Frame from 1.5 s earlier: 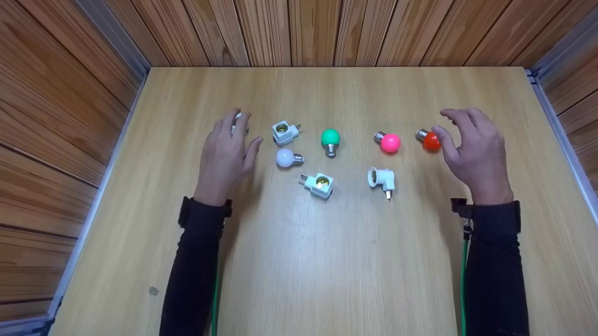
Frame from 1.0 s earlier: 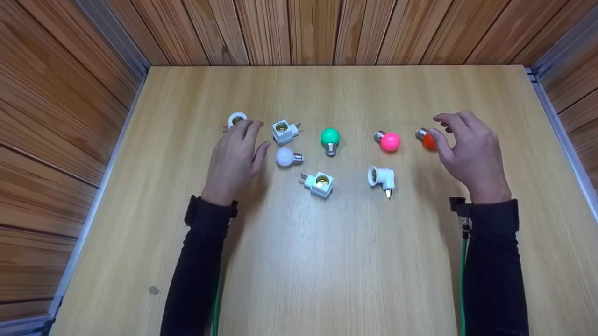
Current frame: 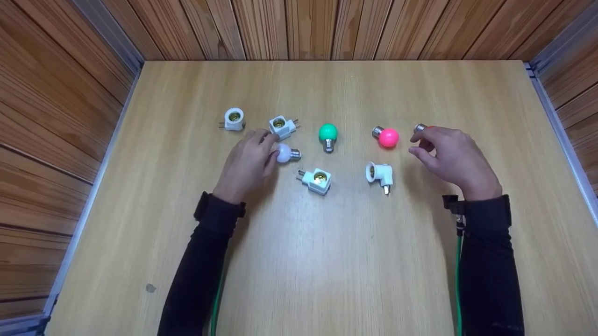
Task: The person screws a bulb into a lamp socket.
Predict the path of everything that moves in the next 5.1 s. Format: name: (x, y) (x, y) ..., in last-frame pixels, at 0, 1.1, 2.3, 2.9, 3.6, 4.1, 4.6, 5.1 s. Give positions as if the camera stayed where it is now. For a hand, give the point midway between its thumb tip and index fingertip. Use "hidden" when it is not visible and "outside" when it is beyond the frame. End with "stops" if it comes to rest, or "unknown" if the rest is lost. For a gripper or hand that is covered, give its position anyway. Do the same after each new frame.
white light bulb: (285, 153) (287, 153) (285, 154) (299, 150) (325, 140) (332, 139) stops
white plug-in lamp socket with flared rim: (380, 174) (379, 173) (380, 173) (376, 153) (378, 136) (368, 137) (363, 137) (363, 135)
left hand: (282, 145) (287, 150) (288, 153) (302, 152) (326, 140) (334, 139) stops
right hand: (415, 149) (386, 174) (384, 176) (380, 157) (383, 138) (369, 137) stops

